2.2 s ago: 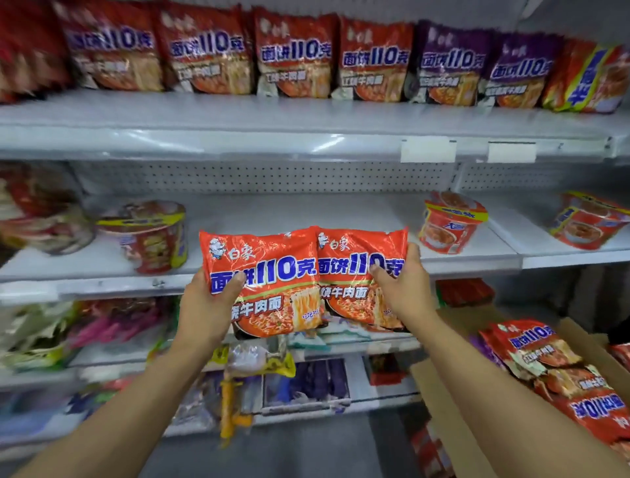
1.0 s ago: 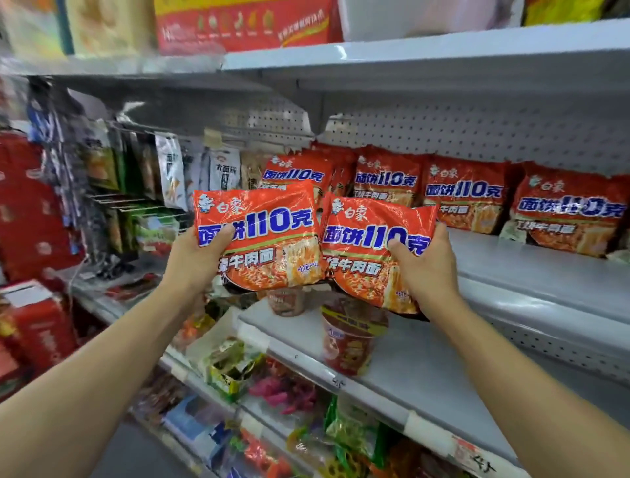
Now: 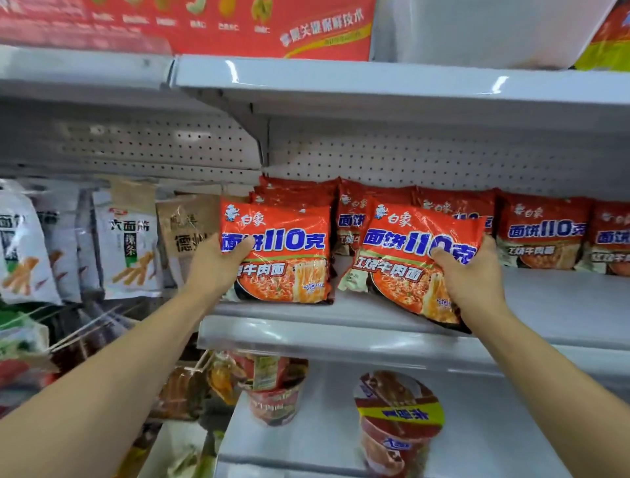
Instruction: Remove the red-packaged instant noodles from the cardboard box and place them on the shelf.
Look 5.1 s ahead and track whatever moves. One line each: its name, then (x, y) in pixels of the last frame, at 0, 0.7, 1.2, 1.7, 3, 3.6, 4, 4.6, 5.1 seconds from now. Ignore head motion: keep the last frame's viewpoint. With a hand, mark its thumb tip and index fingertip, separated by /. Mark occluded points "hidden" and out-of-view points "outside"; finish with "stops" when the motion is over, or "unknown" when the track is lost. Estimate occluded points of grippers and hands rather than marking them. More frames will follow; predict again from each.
red instant noodle packet: (276, 253) (288, 255) (263, 255) (263, 255) hidden hidden hidden hidden hidden
red instant noodle packet: (413, 261) (386, 226) (381, 229) (393, 230) hidden hidden hidden hidden hidden
left hand: (253, 237)/(250, 238) (273, 238)/(252, 200) (352, 227)/(344, 189) (378, 238)/(371, 197) outside outside outside outside outside
right hand: (431, 243)/(455, 230) (397, 217)/(415, 204) (388, 225)/(402, 217) (404, 241)/(421, 215) outside unknown

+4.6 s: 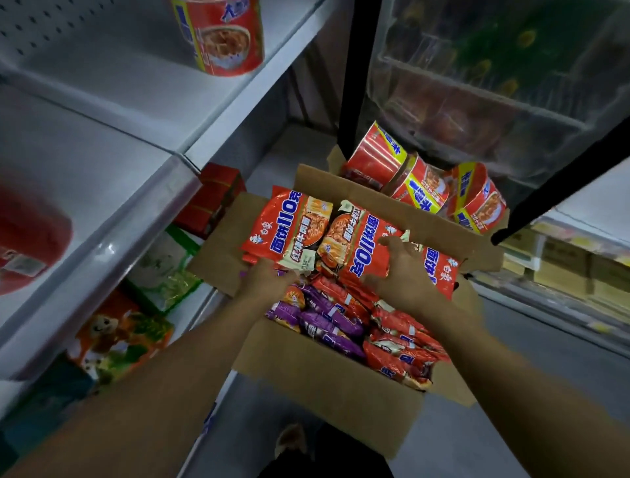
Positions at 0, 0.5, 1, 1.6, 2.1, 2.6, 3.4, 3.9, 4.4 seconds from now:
red instant noodle packet: (288, 229) (286, 231) (283, 229) (280, 226) (251, 252) (248, 256) (257, 269) (255, 273) (244, 281)
red instant noodle packet: (354, 243) (354, 243) (355, 246) (345, 237) (345, 238) (362, 241) (327, 235) (320, 233) (314, 232)
left hand: (299, 271)/(286, 266) (293, 235)/(271, 253) (286, 226)/(273, 247) (269, 231)/(257, 228) (243, 254)/(228, 248) (235, 260)/(224, 250) (242, 267)/(233, 259) (237, 272)/(229, 263) (226, 280)/(220, 272)
right hand: (360, 275)/(380, 236) (382, 256)/(395, 229) (366, 242)/(384, 217) (354, 243)/(378, 224) (360, 243)/(376, 225) (355, 230)/(343, 214) (345, 242)/(362, 214) unknown

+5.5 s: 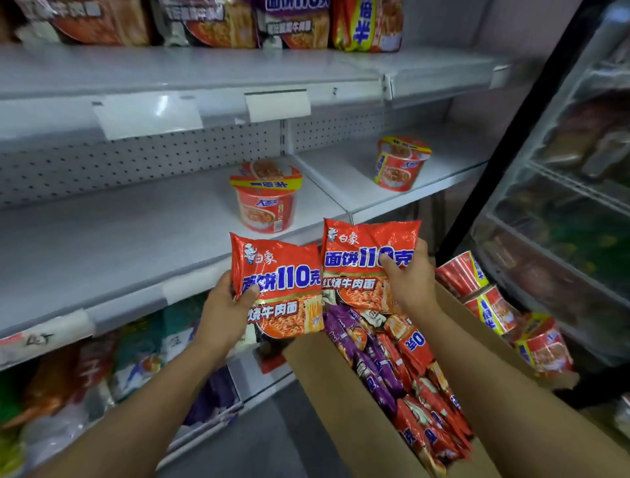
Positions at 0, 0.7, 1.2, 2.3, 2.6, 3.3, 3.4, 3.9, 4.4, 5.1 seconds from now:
red instant noodle packet: (279, 288) (33, 342) outside hidden hidden hidden hidden outside outside outside
red instant noodle packet: (369, 264) (212, 236) outside outside outside hidden hidden hidden hidden hidden
left hand: (258, 280)/(253, 265) outside unknown
right hand: (385, 252)/(399, 241) (225, 211)/(244, 187) outside unknown

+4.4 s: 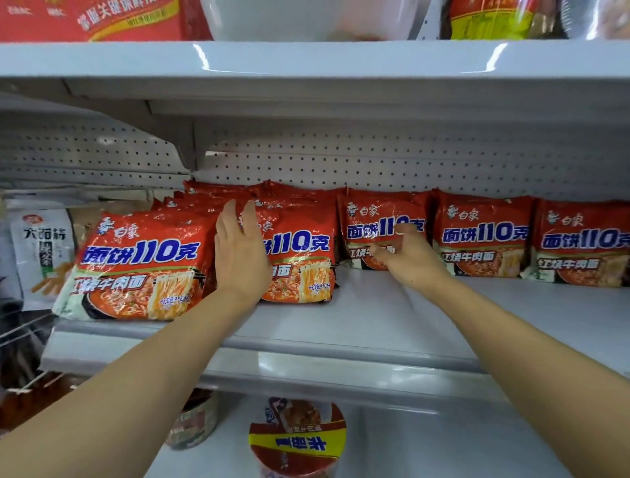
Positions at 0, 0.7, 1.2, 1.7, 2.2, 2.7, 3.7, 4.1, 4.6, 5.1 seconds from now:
left hand: (256, 253)/(247, 204) (426, 347)/(418, 288) outside outside unknown
right hand: (370, 245)/(394, 223) (509, 375)/(544, 317) outside unknown

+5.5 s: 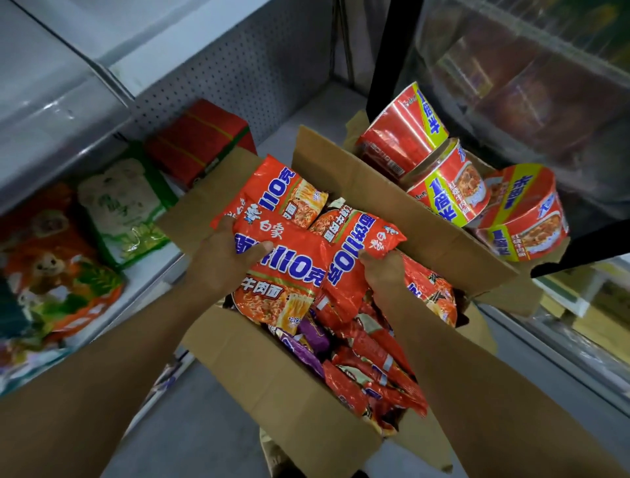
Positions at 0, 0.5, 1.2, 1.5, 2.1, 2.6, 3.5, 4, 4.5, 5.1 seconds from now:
red instant noodle packet: (278, 275) (292, 287) (327, 309) (318, 305) (297, 301) (243, 294) hidden hidden hidden hidden
red instant noodle packet: (352, 251) (402, 284) (408, 299) (406, 298) (395, 289) (385, 262) hidden hidden hidden hidden
left hand: (272, 241)/(247, 221) (284, 249)/(264, 227) (326, 271)/(304, 249) (317, 270)/(296, 243) (293, 269)/(273, 242) (230, 253)/(212, 232) unknown
right hand: (359, 250)/(371, 248) (415, 266)/(419, 253) (436, 305)/(470, 288) (424, 301)/(456, 320) (408, 285)/(437, 295) (403, 249)/(437, 243) unknown

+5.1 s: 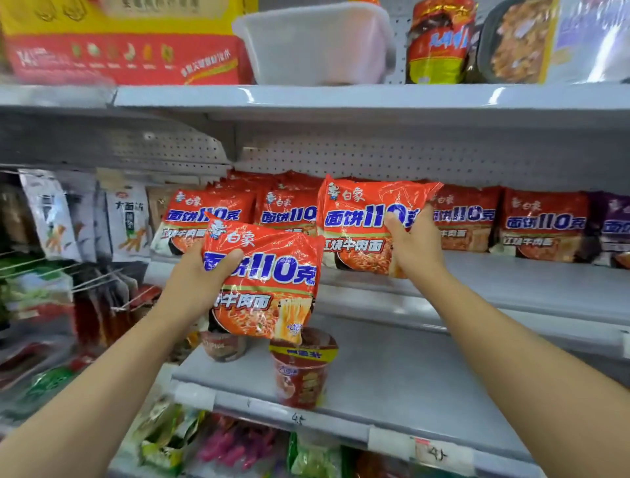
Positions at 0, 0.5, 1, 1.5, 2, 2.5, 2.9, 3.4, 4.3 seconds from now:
red instant noodle packet: (262, 281) (204, 270) (200, 252) (249, 239) (375, 212) (380, 215) (376, 219) (383, 216) hidden
red instant noodle packet: (372, 227) (294, 219) (282, 223) (298, 223) (298, 223) (298, 223) (298, 223) (298, 223) hidden
left hand: (242, 246)/(230, 239) (183, 241)/(177, 241) (180, 224)/(175, 223) (232, 206)/(221, 202) (359, 187)/(349, 187) (369, 200)/(356, 199) (366, 207)/(348, 203) (384, 227)/(365, 193) outside/(614, 314)
right hand: (390, 212)/(404, 210) (308, 207)/(324, 206) (295, 217)/(320, 215) (320, 229)/(356, 208) (421, 233)/(448, 211) (434, 229)/(452, 203) (429, 235)/(446, 208) (440, 244)/(460, 213) outside

